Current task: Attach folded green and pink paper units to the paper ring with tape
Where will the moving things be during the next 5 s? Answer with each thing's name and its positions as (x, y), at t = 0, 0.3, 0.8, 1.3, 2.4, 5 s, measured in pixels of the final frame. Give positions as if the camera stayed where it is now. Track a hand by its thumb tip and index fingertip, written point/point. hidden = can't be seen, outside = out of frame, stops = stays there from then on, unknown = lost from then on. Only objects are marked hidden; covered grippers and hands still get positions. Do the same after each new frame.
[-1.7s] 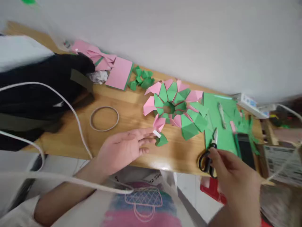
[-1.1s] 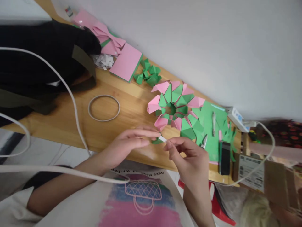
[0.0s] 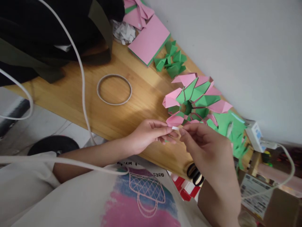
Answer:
green and pink paper ring: (191, 106) (191, 105) (191, 105) (191, 104) (197, 109) (206, 112)
left hand: (175, 130)/(176, 132) (176, 128)/(178, 132) (176, 128)/(178, 131) (175, 124)/(177, 129) (179, 130)/(173, 130) (165, 140)/(173, 136)
right hand: (180, 130)/(179, 134) (177, 126)/(175, 129) (178, 124)/(177, 131) (176, 124)/(177, 128) (177, 125)/(171, 128) unknown

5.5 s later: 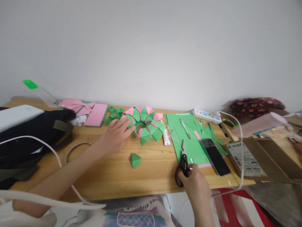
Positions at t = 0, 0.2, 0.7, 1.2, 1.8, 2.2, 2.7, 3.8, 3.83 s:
green and pink paper ring: (143, 124) (142, 125) (143, 131) (143, 131) (143, 131) (143, 131) (140, 130) (134, 129) (134, 129)
black-handled scissors: (184, 164) (190, 162) (182, 145) (179, 147) stops
left hand: (125, 136)/(134, 131) (132, 136)/(134, 135) (128, 144)/(130, 141) outside outside (121, 158)/(122, 159) (127, 150)/(121, 153) (130, 151)/(123, 153) (130, 151)/(123, 153)
right hand: (183, 170)/(187, 171) (188, 165)/(194, 166) (183, 152)/(185, 150) (118, 173)/(115, 181) (115, 176)/(118, 182) (137, 162)/(137, 164) (136, 150)/(132, 149) (131, 148)/(130, 140) (131, 147)/(129, 139)

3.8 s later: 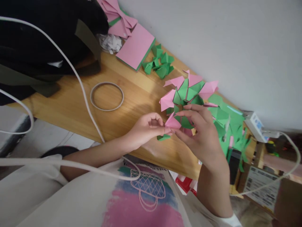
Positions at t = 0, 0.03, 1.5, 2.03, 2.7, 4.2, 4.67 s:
green and pink paper ring: (189, 103) (189, 104) (188, 107) (189, 107) (192, 111) stops
black-handled scissors: (215, 148) (215, 148) (215, 148) (215, 148) (215, 148) outside (242, 197)
thin roll of white tape: (107, 96) (107, 96) (107, 96) (107, 96) (135, 144) (148, 143) hidden
left hand: (173, 130)/(162, 126) (173, 130)/(162, 126) (175, 131)/(161, 128) (178, 135)/(166, 127) (130, 141)/(130, 134) (163, 155)/(168, 117) unknown
right hand: (173, 125)/(176, 115) (173, 125)/(176, 114) (177, 129)/(171, 133) (181, 128)/(171, 135) (156, 156)/(157, 144) outside/(272, 218) (215, 223)/(203, 176)

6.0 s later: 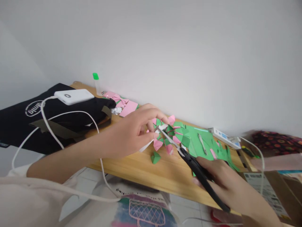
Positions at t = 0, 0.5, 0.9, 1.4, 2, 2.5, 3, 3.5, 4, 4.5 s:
green and pink paper ring: (170, 134) (170, 134) (170, 134) (170, 134) (170, 134) (164, 131) (164, 130) stops
black-handled scissors: (190, 161) (179, 155) (204, 155) (197, 159) stops
thin roll of white tape: (148, 143) (145, 137) (121, 127) (114, 131) stops
small piece of white tape: (163, 127) (154, 128) (128, 118) (154, 138) (157, 155) (162, 149) (158, 147) stops
left hand: (154, 134)/(168, 127) (148, 136)/(152, 132) (126, 128)/(130, 123) (142, 139)/(149, 138) (148, 153)/(155, 152) (160, 148)/(159, 151) (159, 148)/(160, 151) (158, 149)/(159, 152) (158, 147)/(159, 151) (159, 146)/(160, 152)
right hand: (190, 177)/(200, 181) (186, 166)/(192, 170) (202, 161)/(207, 171) (183, 157)/(181, 158) (160, 158)/(159, 165) (164, 149)/(165, 154) (160, 147)/(160, 152) (160, 147)/(162, 153) (161, 150)/(163, 154) (163, 146)/(169, 155)

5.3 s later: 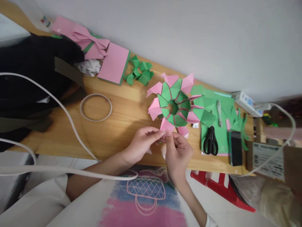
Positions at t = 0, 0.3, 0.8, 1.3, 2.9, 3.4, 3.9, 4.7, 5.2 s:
green and pink paper ring: (176, 106) (181, 103) (186, 107) stops
black-handled scissors: (210, 138) (210, 138) (210, 138) (210, 138) (227, 163) (228, 168) (220, 164) (213, 140) (218, 142)
thin roll of white tape: (96, 107) (96, 107) (101, 108) (171, 181) (175, 151) (175, 173) (171, 187) (107, 128) (96, 119)
small piece of white tape: hidden hidden hidden hidden hidden hidden (204, 141) (117, 93) (139, 101)
left hand: (168, 132)/(166, 136) (161, 138)/(161, 139) (110, 119)/(113, 119) (164, 198)/(177, 174) (188, 151)/(189, 106) (187, 166)/(214, 131) (196, 170)/(207, 146) (112, 112)/(120, 97) (153, 121)/(140, 100)
right hand: (168, 131)/(163, 136) (179, 128)/(172, 132) (180, 141)/(174, 139) (171, 163)/(179, 145) (220, 190)/(201, 155) (221, 182)/(223, 182) (215, 177)/(226, 181) (209, 145)/(210, 153) (202, 139)/(198, 135)

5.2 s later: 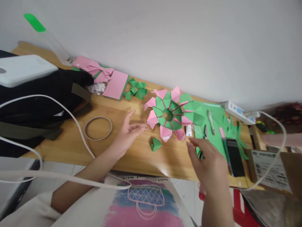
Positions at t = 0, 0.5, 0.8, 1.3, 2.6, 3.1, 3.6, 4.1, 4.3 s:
green and pink paper ring: (171, 114) (168, 110) (163, 113) (162, 116) stops
left hand: (145, 128)/(136, 112) (150, 123)/(141, 111) (152, 128)/(146, 116) (155, 134)/(149, 122) (156, 139)/(149, 123) (157, 139)/(149, 123) (157, 137)/(151, 124) (158, 138)/(153, 123) (157, 138)/(152, 126)
right hand: (189, 143)/(188, 141) (156, 125)/(153, 124) (159, 130)/(156, 132) (164, 136)/(160, 137) (159, 140)/(156, 142) (158, 138)/(157, 138) stops

